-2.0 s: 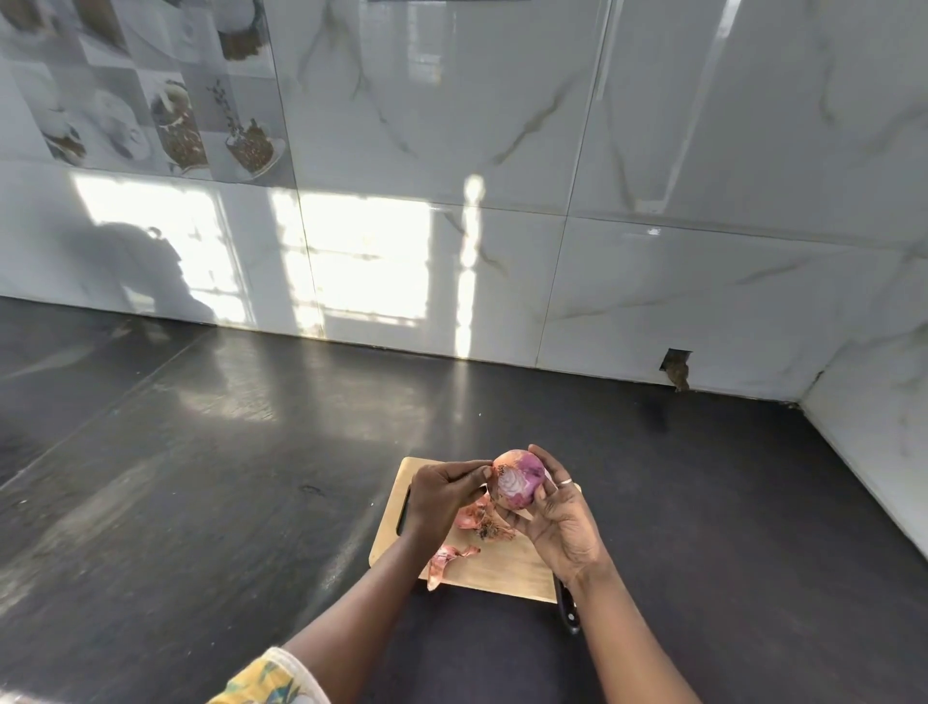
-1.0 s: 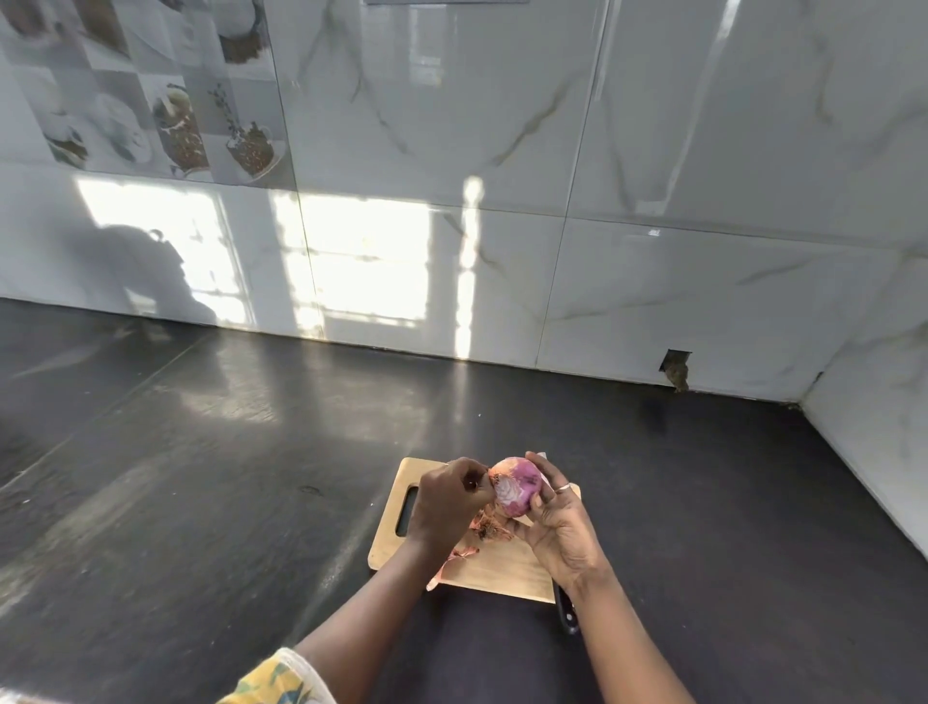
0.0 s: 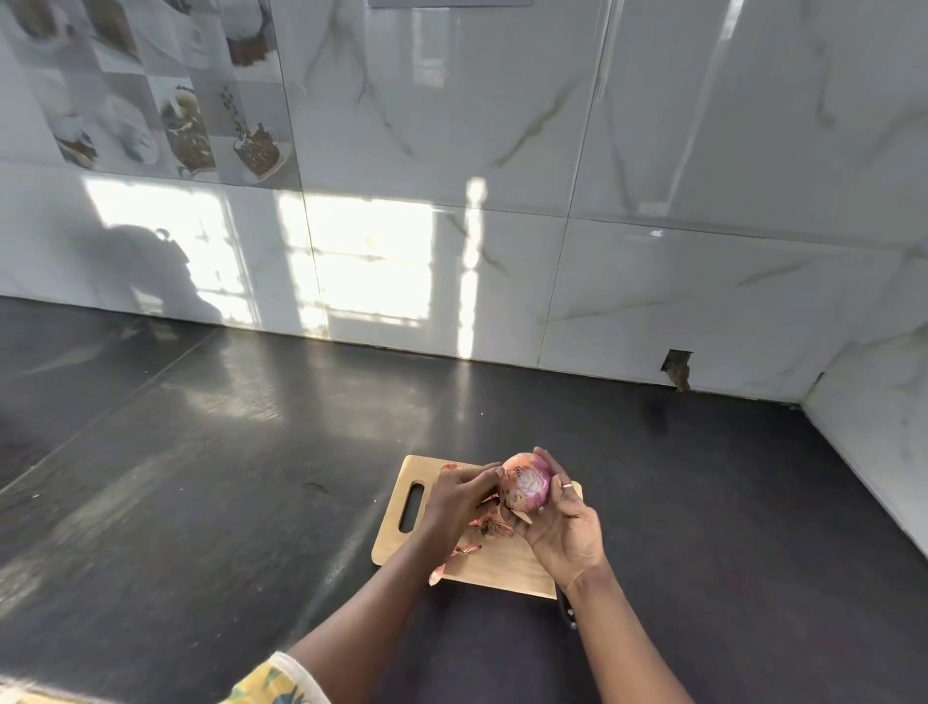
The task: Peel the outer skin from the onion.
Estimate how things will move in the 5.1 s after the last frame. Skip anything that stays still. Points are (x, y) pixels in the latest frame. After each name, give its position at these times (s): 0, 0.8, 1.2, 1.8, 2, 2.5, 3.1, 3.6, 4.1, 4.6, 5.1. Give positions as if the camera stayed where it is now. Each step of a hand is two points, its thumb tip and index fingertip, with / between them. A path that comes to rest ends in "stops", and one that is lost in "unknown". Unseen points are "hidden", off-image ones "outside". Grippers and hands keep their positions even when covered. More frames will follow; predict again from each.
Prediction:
left hand: (500, 472)/(511, 472) (496, 486)/(507, 468) (490, 484)/(502, 461) (500, 482)/(501, 464) (500, 481)/(499, 458) (508, 483)/(501, 467) (501, 472)/(500, 469) (493, 484)/(496, 471) (512, 481)/(510, 462) (505, 479)/(506, 467) (508, 484)/(503, 469)
right hand: (543, 474)/(532, 454) (519, 487)/(518, 458) (529, 481)/(527, 454) (526, 475)/(528, 453) (523, 476)/(526, 452) (528, 472)/(530, 451) (527, 480)/(534, 455) (559, 474)/(543, 455) (545, 472)/(539, 459) (538, 471)/(536, 458) (532, 471)/(531, 458)

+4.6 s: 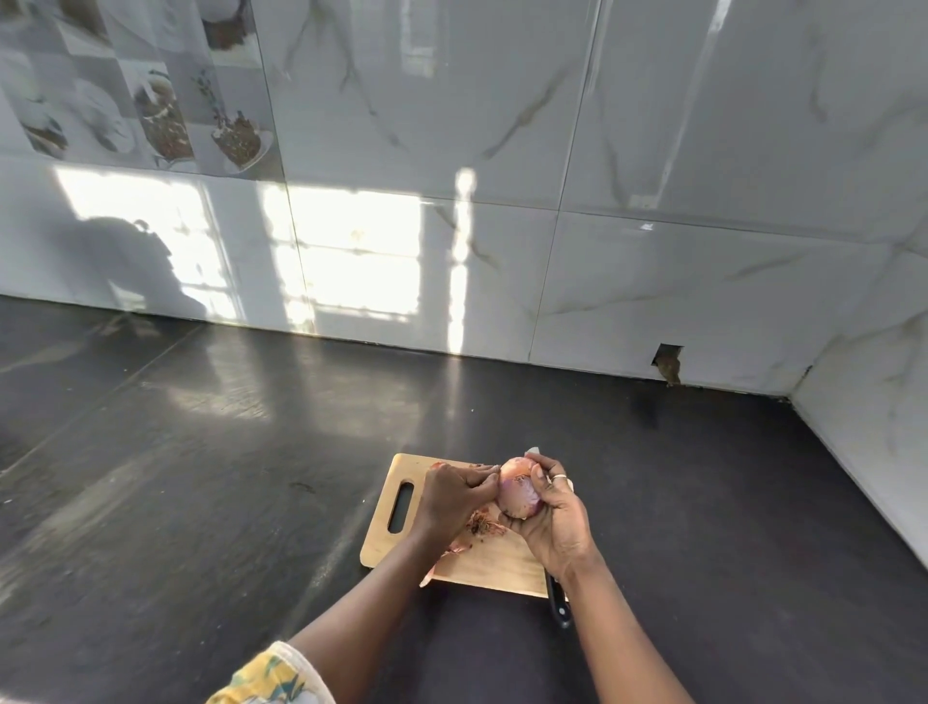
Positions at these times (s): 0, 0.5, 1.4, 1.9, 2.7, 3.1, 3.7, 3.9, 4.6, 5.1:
left hand: (495, 477)/(497, 466) (499, 483)/(493, 467) (486, 474)/(489, 464) (505, 479)/(504, 457) (489, 493)/(489, 463) (486, 479)/(488, 474) (483, 479)/(482, 457) (475, 477)/(487, 462) (481, 475)/(481, 469) (468, 480)/(469, 479)
right hand: (529, 469)/(527, 456) (523, 469)/(522, 456) (524, 470)/(523, 457) (527, 460)/(504, 452) (519, 463)/(491, 461) (513, 462)/(487, 461) (513, 460)/(491, 456) (521, 459)/(497, 457) (516, 460)/(501, 453) (534, 457)/(514, 450)

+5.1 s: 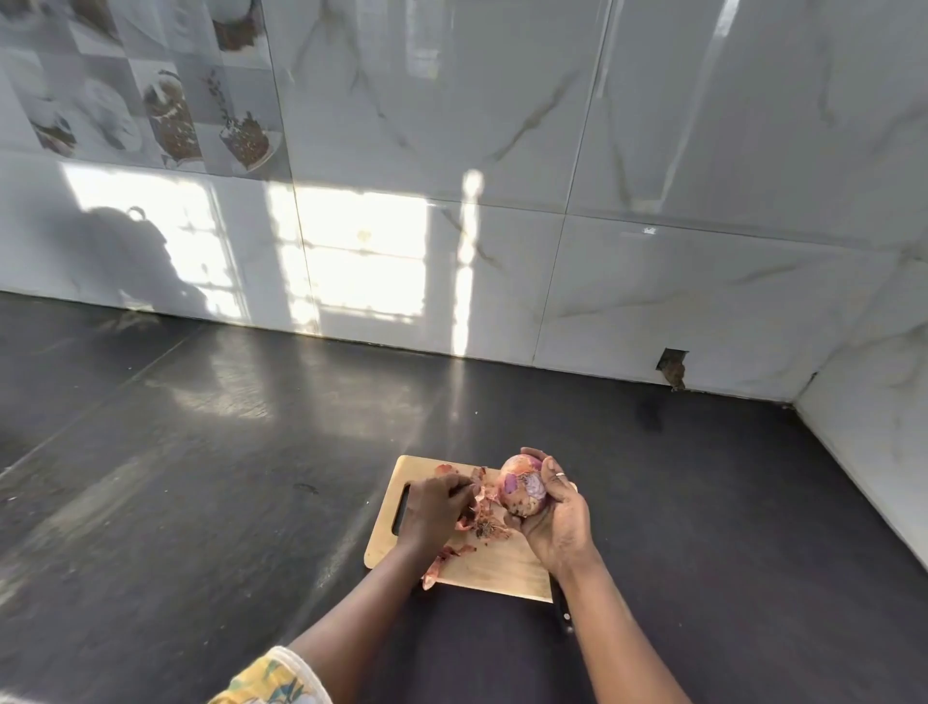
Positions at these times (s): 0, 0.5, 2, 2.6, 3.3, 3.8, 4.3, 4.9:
left hand: (472, 482)/(473, 482) (503, 486)/(503, 475) (483, 489)/(486, 474) (520, 479)/(528, 480) (511, 474)/(523, 478) (508, 478)/(521, 470) (507, 472)/(521, 477) (509, 470)/(518, 469)
right hand: (540, 461)/(520, 454) (535, 461)/(518, 457) (546, 456)/(523, 452) (531, 466)/(536, 451) (529, 463)/(533, 445) stops

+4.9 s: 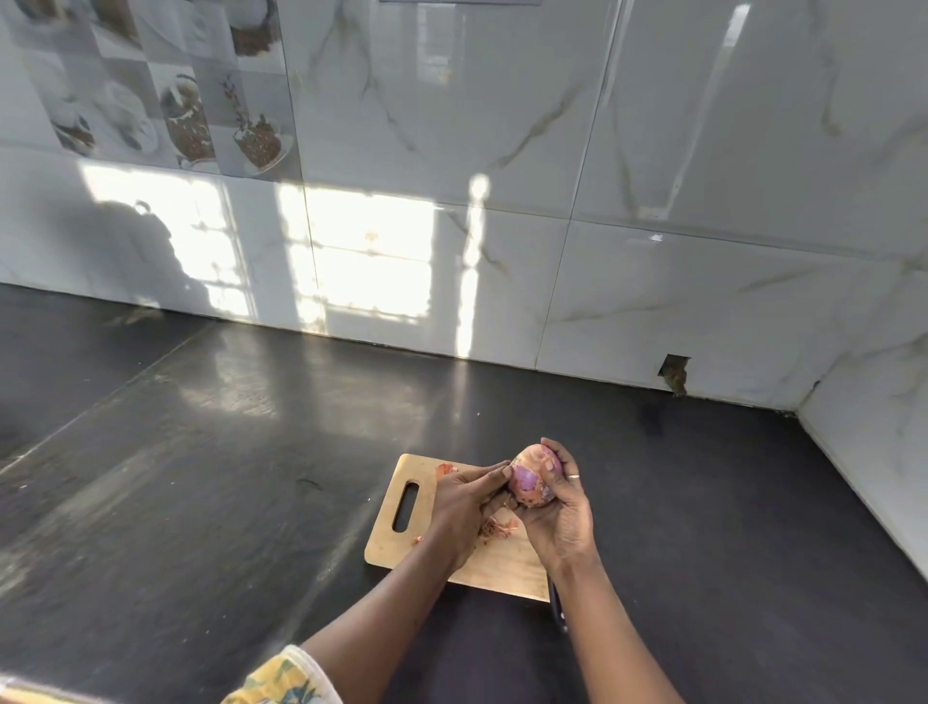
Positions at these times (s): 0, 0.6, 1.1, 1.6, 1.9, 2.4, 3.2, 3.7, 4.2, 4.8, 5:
red onion: (535, 475) (536, 482) (537, 486) (533, 485) (536, 484) (525, 484) (519, 493) (515, 494) (512, 492) stops
left hand: (509, 470)/(518, 469) (495, 464)/(494, 475) (514, 487)/(514, 495) (504, 484)/(506, 491) (490, 486)/(492, 485) (498, 474)/(488, 487) (503, 480)/(512, 462) (495, 492)/(493, 471) (483, 478)/(489, 460) (500, 478)/(500, 467) (499, 480)/(499, 468)
right hand: (535, 459)/(537, 441) (545, 461)/(540, 449) (549, 472)/(544, 456) (545, 471)/(539, 455) (547, 464)/(543, 451) (544, 454)/(527, 456) (526, 470)/(522, 462) (511, 461)/(511, 465) stops

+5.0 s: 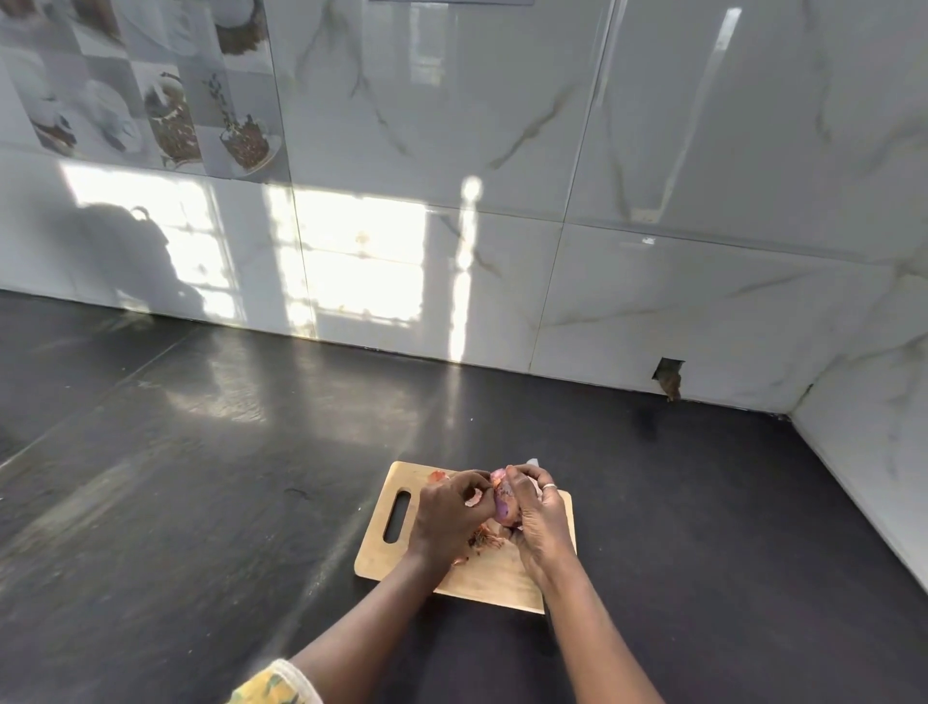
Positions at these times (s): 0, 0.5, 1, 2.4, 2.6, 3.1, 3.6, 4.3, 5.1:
red onion: (506, 496) (502, 497) (508, 494) (524, 490) (521, 493) (517, 493) (516, 493) (533, 496) (520, 500)
left hand: (492, 489)/(492, 477) (478, 483)/(476, 478) (477, 481)/(481, 486) (469, 487)/(477, 478) (503, 488)/(504, 472) (495, 494)/(492, 469) (502, 502)/(494, 477) (465, 487)/(461, 489) (504, 497)/(502, 478)
right hand: (508, 466)/(510, 471) (504, 471)/(508, 470) (516, 472)/(517, 465) (537, 471)/(537, 471) (534, 473)/(532, 469) (531, 474)/(529, 468) (529, 475)/(529, 467) (553, 478)/(526, 469) (536, 479)/(527, 464)

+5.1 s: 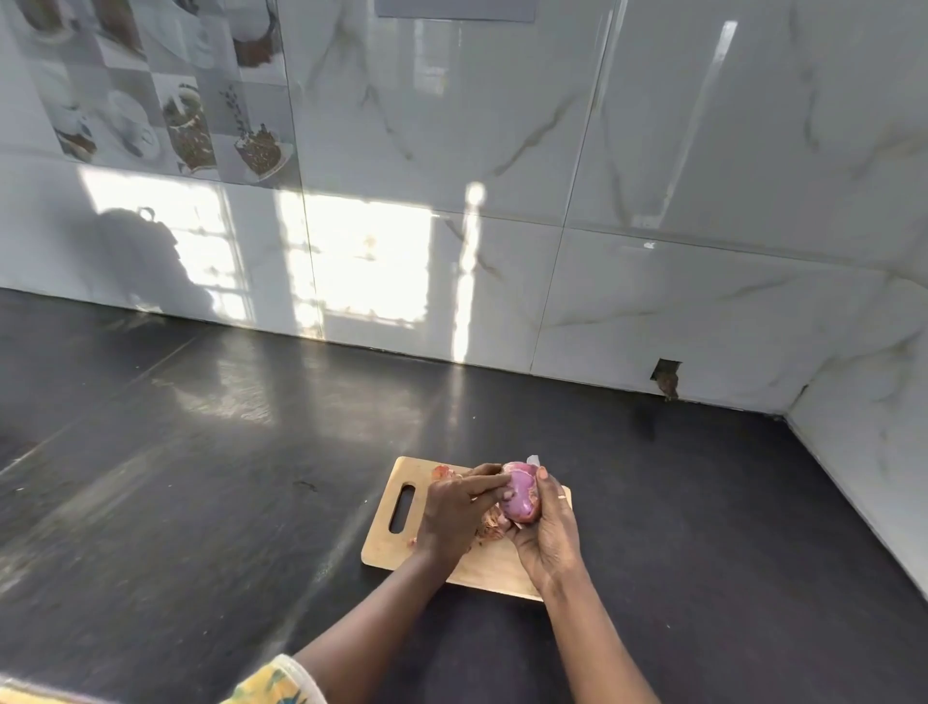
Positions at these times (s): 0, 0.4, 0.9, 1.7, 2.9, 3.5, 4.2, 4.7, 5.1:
red onion: (521, 492) (520, 492) (524, 487) (518, 487) (484, 481) (483, 479) stops
left hand: (505, 488)/(504, 470) (490, 472)/(490, 470) (471, 462)/(478, 467) (485, 470)/(487, 457) (504, 507)/(481, 463) (495, 503)/(474, 461) (508, 492)/(477, 455) (497, 488)/(473, 456) (502, 497)/(477, 450)
right hand: (536, 471)/(528, 458) (536, 469)/(525, 455) (539, 458)/(517, 465) (519, 466)/(510, 461) (502, 489)/(504, 465) (516, 486)/(503, 468) (506, 478)/(502, 480) (511, 471)/(508, 474) (497, 474)/(498, 456)

